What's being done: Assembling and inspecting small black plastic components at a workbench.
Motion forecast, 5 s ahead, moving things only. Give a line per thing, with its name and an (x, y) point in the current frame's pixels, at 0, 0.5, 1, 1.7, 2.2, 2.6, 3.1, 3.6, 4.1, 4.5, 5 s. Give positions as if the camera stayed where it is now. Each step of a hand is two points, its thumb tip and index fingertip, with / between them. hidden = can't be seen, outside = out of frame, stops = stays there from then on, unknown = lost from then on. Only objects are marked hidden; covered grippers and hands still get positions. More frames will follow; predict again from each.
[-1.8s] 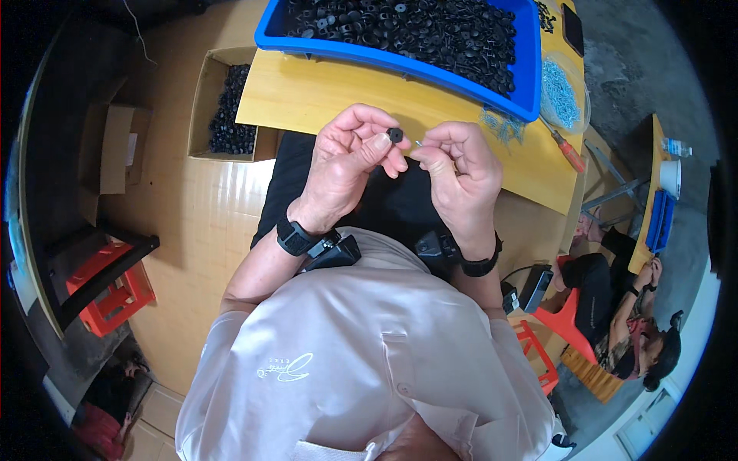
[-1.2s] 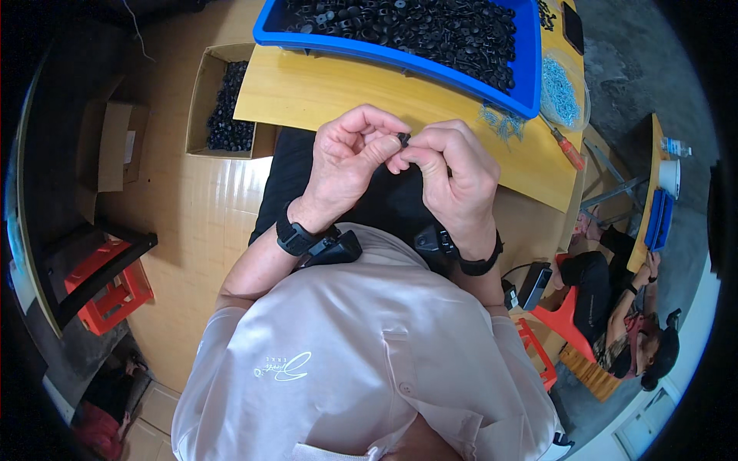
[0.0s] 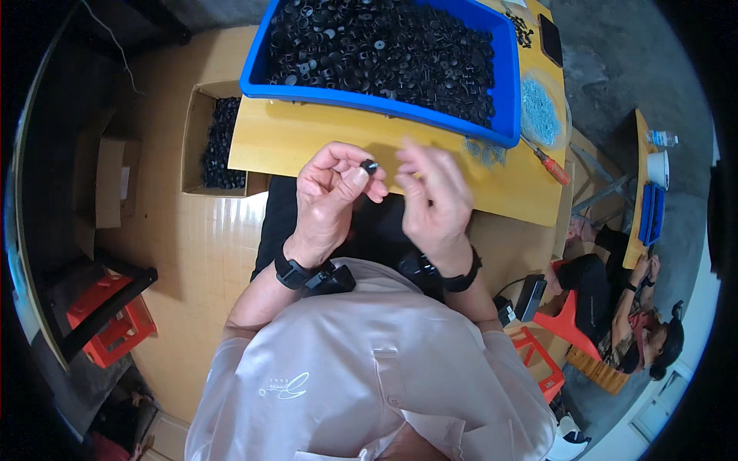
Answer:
small black plastic plunger: (368, 166) (332, 143) (336, 142) (352, 159) (365, 176) (357, 169) (328, 145) (328, 145) (335, 149) (343, 166) (353, 178)
small light-blue metal spring: (374, 165) (335, 140) (340, 140) (356, 158) (374, 175) (362, 167) (332, 143) (332, 142) (338, 148) (349, 165) (362, 178)
small round black plastic piece: hidden hidden hidden (376, 154) (403, 163) hidden hidden hidden hidden hidden hidden
round black plastic housing cap: hidden hidden hidden hidden hidden hidden hidden hidden (391, 109) (379, 155) (381, 167)
left hand: (366, 171)/(368, 160) (320, 145)/(330, 137) (327, 143)/(334, 136) (344, 165)/(349, 147) (360, 185)/(359, 170) (349, 173)/(351, 164) (320, 150)/(324, 142) (321, 150)/(326, 141) (326, 155)/(329, 141) (335, 172)/(339, 152) (347, 187)/(348, 167)
right hand: (404, 175)/(402, 156) (423, 79)/(423, 65) (436, 85)/(426, 68) (382, 157)/(377, 134) (409, 168)/(401, 150) (460, 83)/(456, 55) (385, 49)/(372, 37) (399, 37)/(385, 26) (392, 118)/(389, 90) (380, 163)/(378, 142) (379, 182)/(377, 154)

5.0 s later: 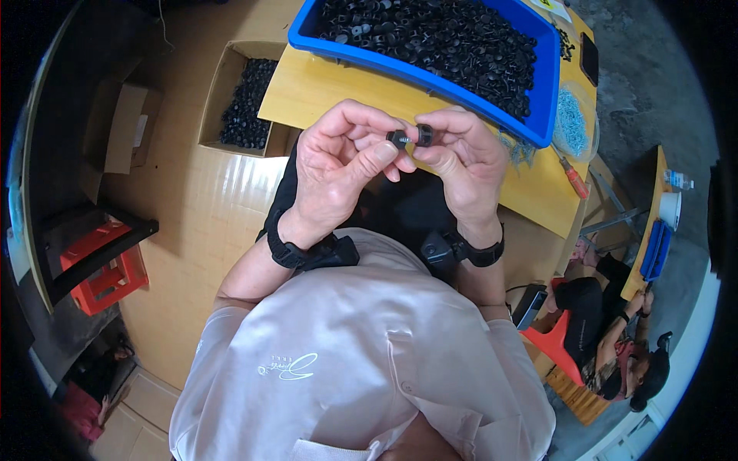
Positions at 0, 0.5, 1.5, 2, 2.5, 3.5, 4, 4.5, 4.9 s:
small black plastic plunger: (397, 138) (395, 135) (388, 128) (404, 140) (415, 149) (419, 155) stops
small light-blue metal spring: (406, 139) (404, 136) (393, 130) (414, 140) (423, 145) hidden hidden hidden hidden
round black plastic housing cap: (424, 135) (442, 133) (432, 139) (432, 136) (432, 140) (431, 144) (427, 147) stops
left hand: (389, 145)/(393, 126) (391, 140)/(392, 120) (378, 129)/(388, 113) (399, 151)/(397, 125) (412, 164)/(404, 144) (417, 168)/(409, 150) (416, 169)/(409, 151) (417, 170)/(413, 157) (419, 173)/(414, 157)
right hand: (419, 149)/(423, 121) (442, 140)/(440, 116) (435, 148)/(430, 124) (446, 143)/(424, 120) (439, 149)/(427, 122) (441, 150)/(426, 128) (427, 155)/(421, 133) (426, 158)/(423, 137) (425, 159)/(424, 140)

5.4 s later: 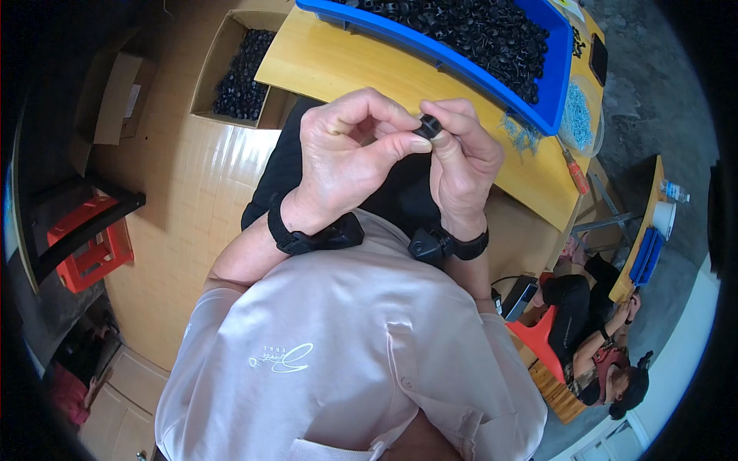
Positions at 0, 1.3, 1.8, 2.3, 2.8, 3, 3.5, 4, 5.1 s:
small black plastic plunger: (423, 131) (418, 135) (416, 127) (419, 142) (428, 147) (418, 147) (272, 59) hidden hidden
round black plastic housing cap: (430, 126) (418, 128) (417, 120) (428, 143) (431, 140) (420, 142) (274, 56) hidden hidden
left hand: (422, 144)/(411, 127) (416, 139)/(412, 115) (414, 136)/(411, 109) (431, 144)/(425, 117) (429, 144)/(430, 112) (421, 148)/(421, 116) (270, 59)/(279, 39) (204, 37)/(218, 17) (405, 92)/(409, 96)
right hand: (428, 129)/(425, 110) (408, 150)/(410, 119) (407, 137)/(409, 112) (415, 154)/(417, 128) (415, 151)/(424, 125) (409, 155)/(416, 130) (375, 104)/(400, 51) (496, 57)/(496, 51) (501, 55)/(505, 52)

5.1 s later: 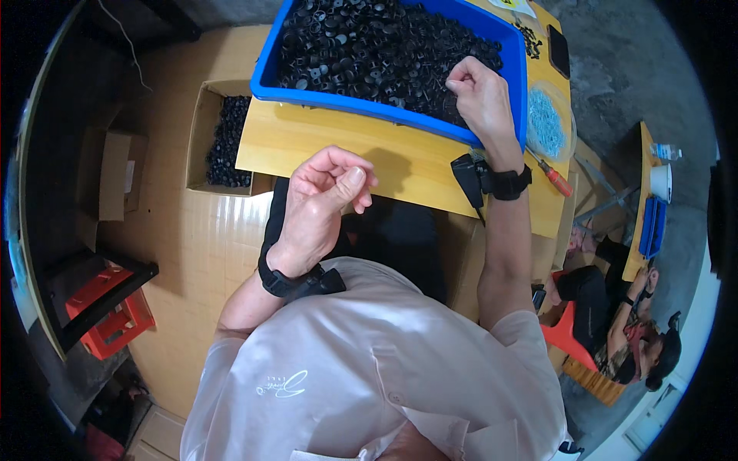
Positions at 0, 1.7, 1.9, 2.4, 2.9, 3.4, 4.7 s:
small black plastic plunger: hidden (362, 178) (368, 176) (373, 181) (373, 185) (378, 189) (379, 190)
small light-blue metal spring: hidden hidden hidden hidden (425, 184) (390, 192) hidden
left hand: (359, 169)/(365, 169) (360, 185)/(364, 172) (365, 183)/(368, 168) (369, 186)/(374, 169) (368, 190)/(374, 175) (376, 196)/(378, 178) (374, 190)/(383, 185)
right hand: (454, 88)/(457, 84) (467, 192)/(472, 183) (501, 194)/(505, 190) (512, 188)/(514, 178) (430, 187)/(432, 178) (404, 192)/(401, 191) (398, 196)/(393, 190)

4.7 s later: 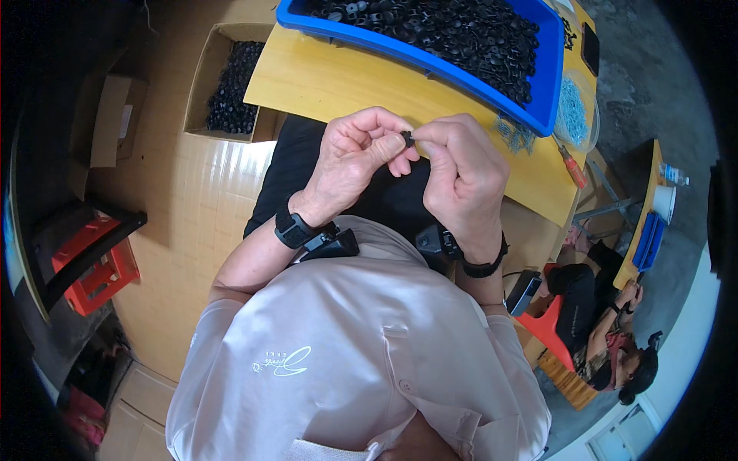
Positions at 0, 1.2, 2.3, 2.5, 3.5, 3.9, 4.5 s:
small black plastic plunger: (407, 138) (383, 122) (369, 110) (379, 115) (386, 123) (391, 123) (392, 120)
small light-blue metal spring: hidden (391, 122) (375, 108) (385, 117) (394, 125) (400, 126) (402, 123)
round black plastic housing cap: hidden hidden (412, 108) (417, 113) (412, 119) (420, 120) (434, 124)
left hand: (401, 137)/(411, 134) (380, 124)/(384, 116) (362, 111)/(367, 99) (373, 118)/(378, 106) (386, 130)/(385, 112) (390, 131)/(389, 115) (391, 125)/(387, 108)
right hand: (429, 147)/(428, 138) (410, 115)/(413, 112) (418, 117)/(415, 96) (422, 118)/(418, 98) (404, 129)/(416, 108) (415, 129)/(421, 114) (432, 135)/(432, 109)

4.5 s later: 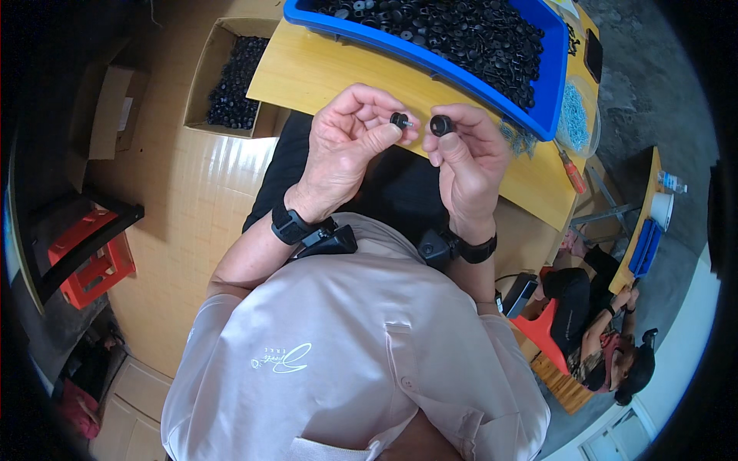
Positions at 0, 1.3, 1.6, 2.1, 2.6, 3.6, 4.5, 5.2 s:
small black plastic plunger: (399, 120) (412, 134) (413, 135) (416, 140) (414, 139) (419, 143) (417, 158) (411, 164)
small light-blue metal spring: (409, 123) (421, 134) (422, 135) hidden hidden hidden hidden hidden
round black plastic housing cap: (441, 126) (428, 131) (428, 131) (429, 132) (424, 134) (427, 141) (424, 155) (418, 160)
left hand: (398, 125)/(395, 108) (411, 151)/(402, 126) (413, 150)/(403, 128) (414, 153)/(407, 136) (414, 154)/(402, 137) (420, 158)/(405, 144) (421, 169)/(405, 158) (411, 183)/(396, 158)
right hand: (438, 136)/(439, 111) (428, 140)/(423, 120) (427, 139)/(425, 119) (434, 135)/(424, 117) (423, 139)/(420, 119) (422, 147)/(424, 128) (420, 158)/(421, 140) (412, 164)/(411, 146)

